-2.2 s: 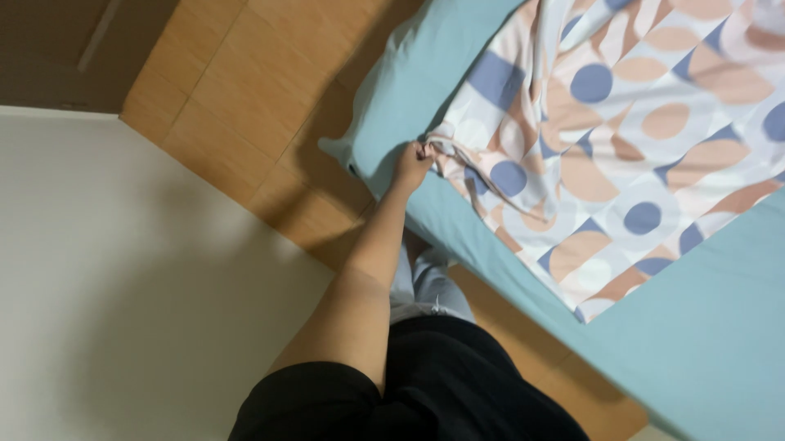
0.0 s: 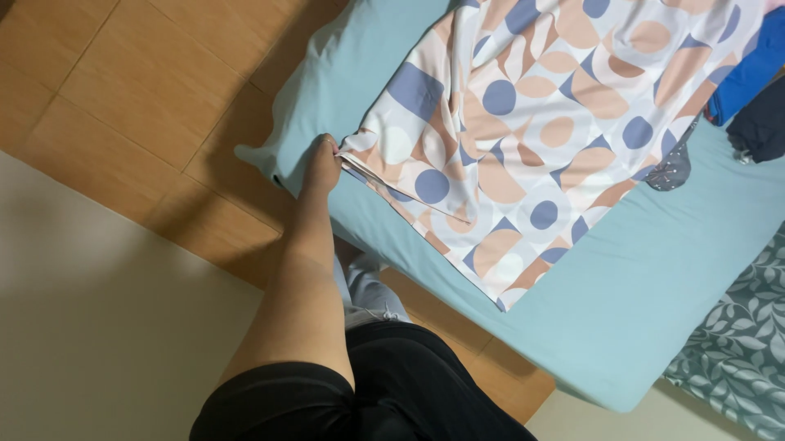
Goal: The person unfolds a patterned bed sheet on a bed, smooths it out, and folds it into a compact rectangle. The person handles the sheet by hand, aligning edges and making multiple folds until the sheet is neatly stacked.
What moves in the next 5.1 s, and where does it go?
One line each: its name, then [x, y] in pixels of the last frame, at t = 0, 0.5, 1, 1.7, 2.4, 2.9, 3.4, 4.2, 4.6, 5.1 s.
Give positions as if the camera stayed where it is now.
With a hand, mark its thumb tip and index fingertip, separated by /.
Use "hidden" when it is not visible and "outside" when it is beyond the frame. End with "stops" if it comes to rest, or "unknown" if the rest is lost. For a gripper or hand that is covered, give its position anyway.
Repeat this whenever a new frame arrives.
peach and blue patterned bed sheet: [540, 116] [530, 142] [498, 174] [478, 207] [475, 210] [477, 208] [479, 208] [477, 214] stops
left hand: [338, 156]/[333, 149] [345, 162]/[339, 155] [343, 168]/[342, 158] [330, 171]/[329, 165] [336, 166]/[337, 163] [345, 173]/[346, 158] [341, 167]/[340, 162] [344, 174]/[344, 168] [338, 176]/[342, 166] [338, 164]/[342, 151]

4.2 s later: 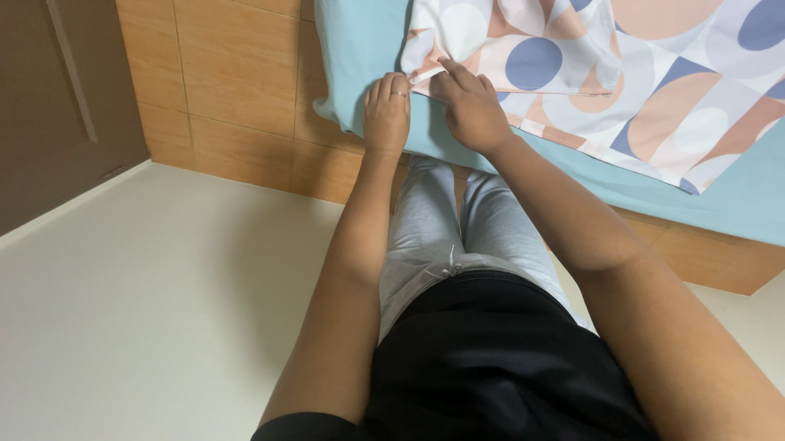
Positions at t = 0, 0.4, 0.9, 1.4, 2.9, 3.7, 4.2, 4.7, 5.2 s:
peach and blue patterned bed sheet: [613, 71] [612, 71] [613, 75] [602, 75] [599, 83] [642, 41] outside outside outside
left hand: [410, 90]/[407, 82] [405, 94]/[405, 80] [400, 80]/[397, 62] [389, 70]/[384, 65] [382, 88]/[379, 85] [617, 73]/[626, 71] [625, 41]/[629, 40] [717, 32]/[730, 30] [729, 42]/[739, 43]
right hand: [453, 113]/[439, 75] [453, 104]/[433, 80] [453, 111]/[433, 93] [449, 90]/[444, 77] [561, 119]/[569, 118] [588, 149]/[589, 147] [589, 147]/[592, 146] [622, 145]/[627, 148] [626, 148]/[629, 157]

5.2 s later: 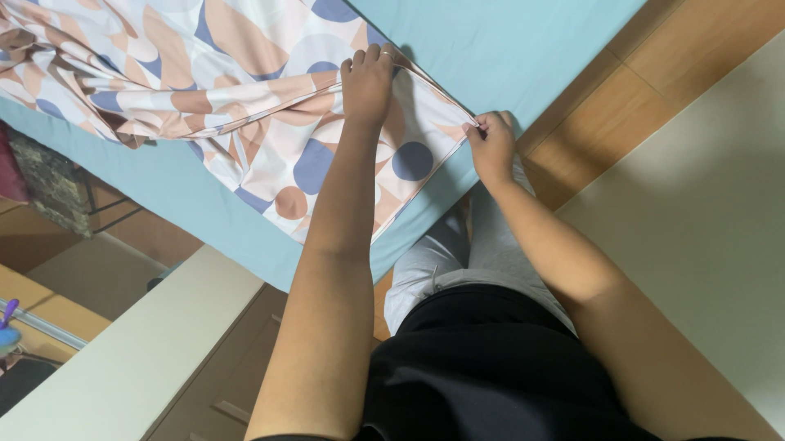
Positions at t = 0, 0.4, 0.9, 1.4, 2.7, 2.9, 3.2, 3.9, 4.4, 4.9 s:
peach and blue patterned bed sheet: [251, 86] [254, 97] [305, 121] [320, 159] [308, 93] [305, 84] [315, 84] [311, 14] stops
left hand: [385, 68]/[389, 57] [391, 74]/[393, 59] [315, 222]/[295, 228] [312, 242]/[304, 233] [287, 224]/[289, 219] [288, 231]/[289, 227] [280, 224]/[279, 226] [69, 167]/[72, 163] [2, 98]/[4, 85] outside
right hand: [465, 126]/[475, 124] [460, 125]/[479, 115] [454, 128]/[475, 109] [341, 254]/[343, 245] [335, 265]/[350, 265] [331, 272]/[345, 273] [321, 270]/[339, 268] [163, 201]/[166, 172] [80, 121]/[100, 95] outside

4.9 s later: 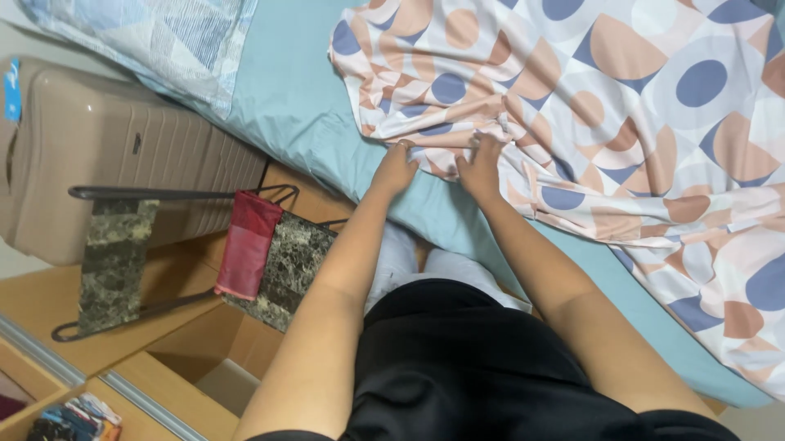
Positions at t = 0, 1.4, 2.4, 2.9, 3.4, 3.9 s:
peach and blue patterned bed sheet: [619, 141] [571, 147] [516, 99] [536, 100] [536, 105] [536, 114]
left hand: [418, 161]/[411, 144] [394, 99]/[409, 72] [391, 91]/[393, 79] [390, 31]/[385, 28] [382, 65]/[380, 58] [378, 74]/[390, 60]
right hand: [460, 157]/[478, 135] [444, 138]/[451, 136] [386, 125]/[399, 133] [374, 82]/[378, 80] [373, 78]/[380, 79] [389, 55]/[398, 58]

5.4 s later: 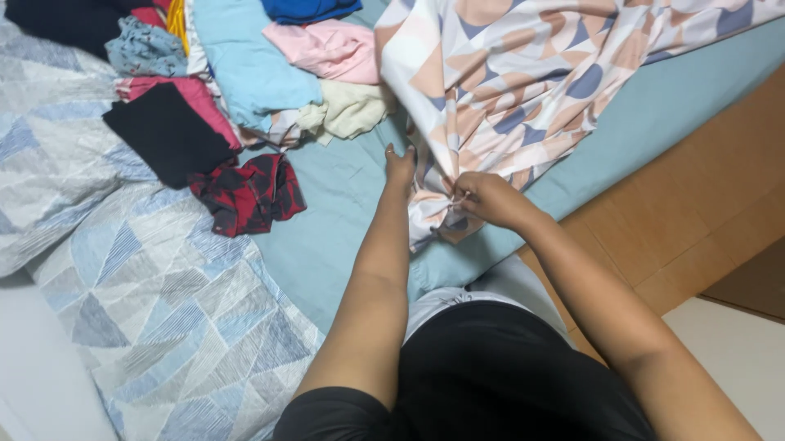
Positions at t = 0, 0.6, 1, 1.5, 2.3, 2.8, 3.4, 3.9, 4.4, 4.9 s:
peach and blue patterned bed sheet: [521, 80] [523, 81] [525, 82] [557, 89] [541, 101] [471, 110] [496, 89] [580, 66] [595, 71] [608, 69]
left hand: [410, 147]/[393, 145] [399, 149]/[407, 149] [340, 129]/[327, 131] [432, 175]/[426, 165] [360, 120]/[359, 112] [312, 110]/[300, 105] [444, 191]/[438, 174] [539, 172]/[525, 165] [518, 183]/[502, 184] [519, 193]/[499, 190]
right hand: [458, 206]/[457, 198] [473, 216]/[479, 209] [454, 178]/[457, 167] [464, 177]/[468, 167] [461, 174]/[467, 168] [502, 133]/[513, 131] [526, 135]/[533, 128] [558, 150]/[563, 140] [549, 152]/[545, 144] [550, 136]/[553, 129]

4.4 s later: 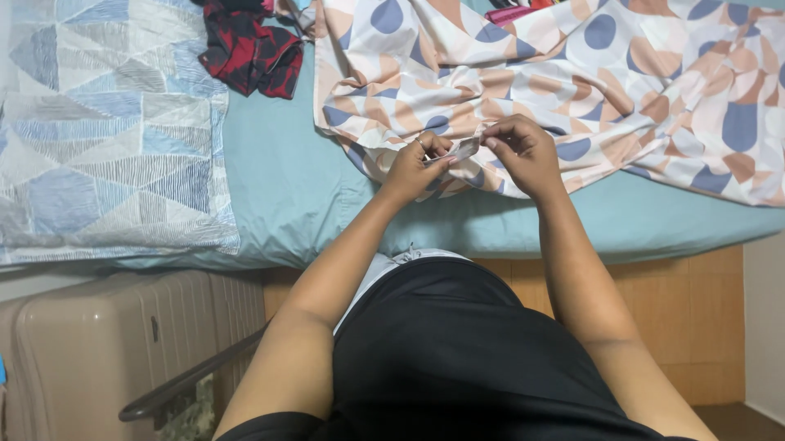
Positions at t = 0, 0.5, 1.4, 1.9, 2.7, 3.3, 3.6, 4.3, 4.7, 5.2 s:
peach and blue patterned bed sheet: [558, 98] [569, 103] [480, 84] [461, 76] [462, 82] [491, 81] [455, 79] [422, 74] [425, 77] [438, 80]
left hand: [454, 162]/[442, 157] [452, 175]/[438, 165] [328, 186]/[325, 187] [327, 196]/[327, 193] [326, 151]/[325, 150] [357, 131]/[350, 130] [324, 139]/[314, 129] [371, 202]/[375, 179] [329, 214]/[324, 208] [314, 193]/[311, 190]
right hand: [488, 144]/[489, 134] [496, 129]/[500, 123] [432, 13]/[437, 5] [460, 34]/[458, 29] [451, 113]/[448, 112] [463, 121]/[457, 121] [463, 89]/[457, 87] [444, 90]/[439, 99] [461, 84]/[459, 88] outside

